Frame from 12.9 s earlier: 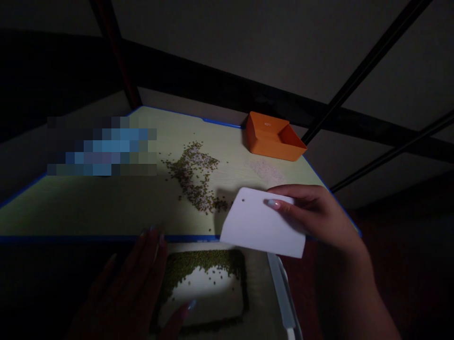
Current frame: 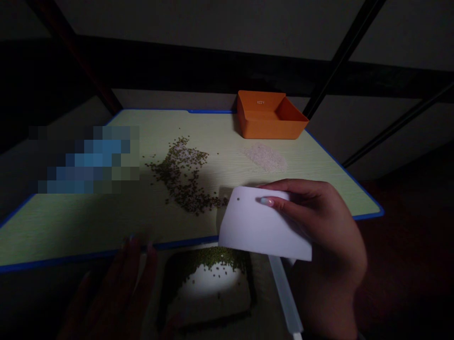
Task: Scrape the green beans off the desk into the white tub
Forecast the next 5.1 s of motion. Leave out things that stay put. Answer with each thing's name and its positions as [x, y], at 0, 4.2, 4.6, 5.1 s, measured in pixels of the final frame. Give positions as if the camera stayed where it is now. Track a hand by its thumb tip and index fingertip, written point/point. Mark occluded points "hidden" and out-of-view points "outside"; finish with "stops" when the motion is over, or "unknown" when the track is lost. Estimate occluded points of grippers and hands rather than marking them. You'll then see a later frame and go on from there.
white plastic scraper: [262, 223] [277, 212] [274, 215] [262, 213]
right hand: [265, 198]/[260, 192] [286, 188]/[284, 185] [283, 190]/[280, 186] [271, 188]/[267, 188]

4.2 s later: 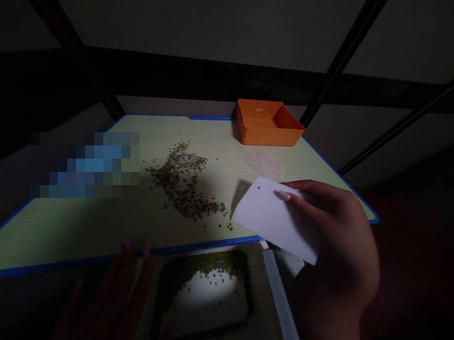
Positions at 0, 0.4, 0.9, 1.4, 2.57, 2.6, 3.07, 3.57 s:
white plastic scraper: [274, 218] [271, 221] [259, 219] [243, 219] [226, 217] [226, 218] [238, 232] [263, 284]
right hand: [283, 195]/[281, 191] [280, 196]/[277, 193] [268, 195]/[264, 194] [252, 197]/[248, 194] [233, 194]/[228, 186] [232, 195]/[226, 186] [244, 204]/[243, 203] [318, 318]/[297, 325]

